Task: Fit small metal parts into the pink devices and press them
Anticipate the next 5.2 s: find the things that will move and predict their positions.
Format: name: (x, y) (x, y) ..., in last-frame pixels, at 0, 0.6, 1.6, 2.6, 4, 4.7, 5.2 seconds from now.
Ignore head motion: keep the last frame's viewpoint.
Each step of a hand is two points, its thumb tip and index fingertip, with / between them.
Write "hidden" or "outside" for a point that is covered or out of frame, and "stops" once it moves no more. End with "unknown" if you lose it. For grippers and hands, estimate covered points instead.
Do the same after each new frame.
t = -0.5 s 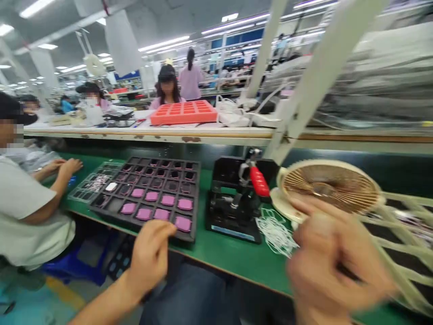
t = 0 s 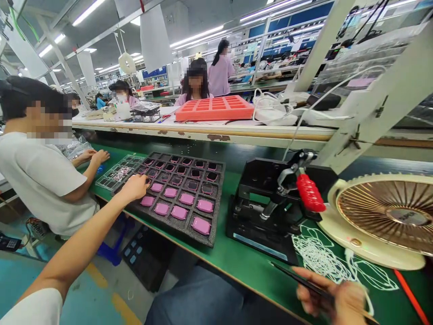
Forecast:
black tweezers: hidden (256, 303) outside outside outside outside hidden
pink device body: (146, 182) (199, 249) (220, 277) (223, 279) outside outside outside
left hand: (152, 182)/(150, 177) (196, 242)/(196, 225) (229, 282)/(229, 267) (225, 282)/(228, 265) (249, 324)/(254, 318) outside unknown

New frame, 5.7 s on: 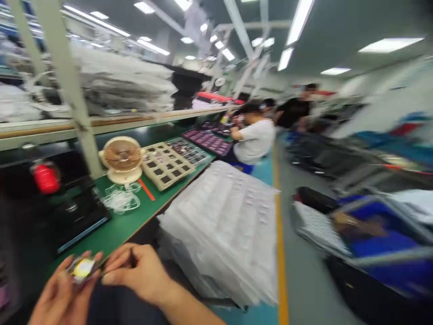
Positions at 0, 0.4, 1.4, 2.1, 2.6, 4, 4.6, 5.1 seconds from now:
black tweezers: (131, 258) (124, 261) (125, 281) (228, 171) (226, 168) (139, 300) (125, 311) (129, 297)
pink device body: (92, 275) (89, 262) (99, 278) (125, 291) (130, 294) (101, 298) (99, 290) (101, 298)
pink back cover: hidden hidden hidden (225, 171) (220, 168) (106, 293) (101, 285) (102, 294)
right hand: (99, 290)/(106, 276) (101, 268)/(106, 279) (101, 284)/(111, 290) (222, 175)/(225, 175) (220, 174)/(222, 172) (113, 306)/(107, 297) (114, 297)/(103, 288) (105, 305)/(105, 294)

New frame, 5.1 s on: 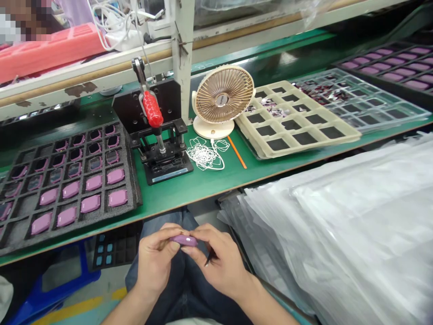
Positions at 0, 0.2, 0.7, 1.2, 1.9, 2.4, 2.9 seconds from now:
black tweezers: (209, 257) (206, 248) (210, 247) (210, 251) (211, 249) (209, 250) (215, 183)
pink device body: (184, 241) (187, 234) (189, 243) (188, 244) (190, 240) (188, 245) (173, 205)
pink back cover: (185, 239) (187, 233) (189, 242) (189, 242) (191, 239) (189, 244) (174, 204)
left hand: (180, 242)/(179, 232) (181, 235)/(181, 222) (176, 236)/(189, 233) (176, 237)/(188, 233) (184, 241)/(183, 229) (184, 248)/(184, 233) (168, 206)/(178, 196)
right hand: (187, 247)/(187, 239) (187, 242)/(195, 250) (192, 229)/(198, 254) (190, 234)/(197, 249) (195, 230)/(192, 254) (194, 236)/(193, 255) (188, 175)/(190, 182)

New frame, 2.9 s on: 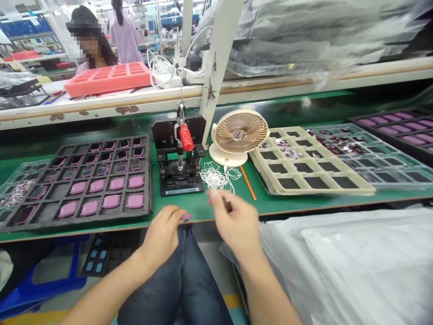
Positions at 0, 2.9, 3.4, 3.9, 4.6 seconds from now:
press lever with red handle: (186, 138) (180, 82) (182, 107) (185, 138) (185, 138)
black tweezers: (227, 205) (180, 65) (198, 127) (216, 188) hidden
pink device body: (185, 217) (172, 174) hidden hidden hidden
pink device body: (24, 215) (24, 215) (9, 222) outside (160, 229)
pink back cover: (185, 216) (172, 174) hidden hidden hidden
left hand: (178, 217)/(189, 211) (169, 224)/(181, 211) (19, 217)/(13, 211) outside/(3, 198) (165, 220)/(167, 217)
right hand: (204, 192)/(203, 199) (167, 77)/(172, 77) unknown

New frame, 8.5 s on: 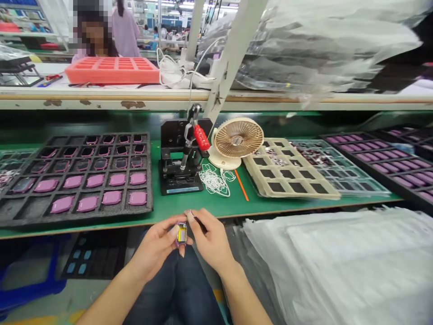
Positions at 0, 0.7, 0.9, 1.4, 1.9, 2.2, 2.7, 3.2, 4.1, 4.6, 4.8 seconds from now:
black tweezers: (202, 227) (208, 229) (206, 233) (200, 242) (196, 245) (300, 278) outside outside (241, 289) (223, 287) (224, 290)
pink device body: (182, 234) (185, 238) (180, 229) (177, 224) (175, 230) (184, 237) (203, 258) (201, 258) (197, 259) (192, 253) (193, 253)
pink back cover: hidden hidden hidden hidden hidden hidden hidden outside (209, 259) (196, 253) (197, 254)
small metal part: (187, 214) (189, 221) (195, 222) (178, 237) hidden hidden hidden hidden hidden hidden hidden
left hand: (179, 228)/(187, 219) (183, 236)/(189, 226) (177, 229)/(180, 216) (169, 226)/(167, 212) (170, 233)/(168, 220) (177, 237)/(176, 225) (204, 251)/(200, 238) unknown
right hand: (190, 218)/(183, 218) (194, 223)/(189, 221) (197, 225)/(195, 226) (183, 235)/(180, 247) (180, 236)/(183, 241) (184, 247)/(189, 249) outside outside (210, 271)/(210, 263) (201, 266)/(198, 259) (203, 267)/(200, 258)

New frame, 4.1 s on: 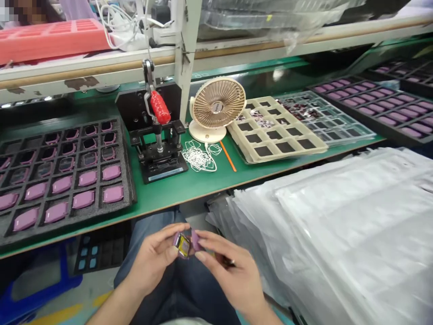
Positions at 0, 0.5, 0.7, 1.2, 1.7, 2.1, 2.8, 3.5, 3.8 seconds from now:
press lever with red handle: (160, 107) (160, 107) (160, 107) (160, 107) (160, 107) (160, 107) (160, 107) (142, 1) (137, 38)
black tweezers: (229, 263) (211, 265) (211, 268) (210, 267) (203, 271) (201, 255) (199, 220) (198, 58) hidden
pink device body: (183, 244) (178, 238) (179, 238) (180, 236) (179, 235) (176, 235) (181, 223) (168, 175) (162, 189)
pink back cover: (196, 240) (182, 237) (183, 238) (184, 237) (182, 235) (177, 234) (181, 222) (169, 174) (163, 188)
left hand: (179, 248)/(184, 229) (179, 249)/(181, 224) (180, 248)/(181, 224) (180, 247)/(181, 223) (180, 244)/(180, 222) (173, 233)/(174, 220) (177, 233)/(184, 216) (170, 179)/(171, 174) (161, 191)/(163, 184)
right hand: (197, 252)/(197, 244) (189, 249)/(184, 243) (191, 249)/(185, 242) (193, 247)/(186, 241) (195, 249)/(183, 241) (183, 244)/(183, 229) (183, 214)/(190, 232) (166, 58)/(162, 26) (166, 162)/(158, 157)

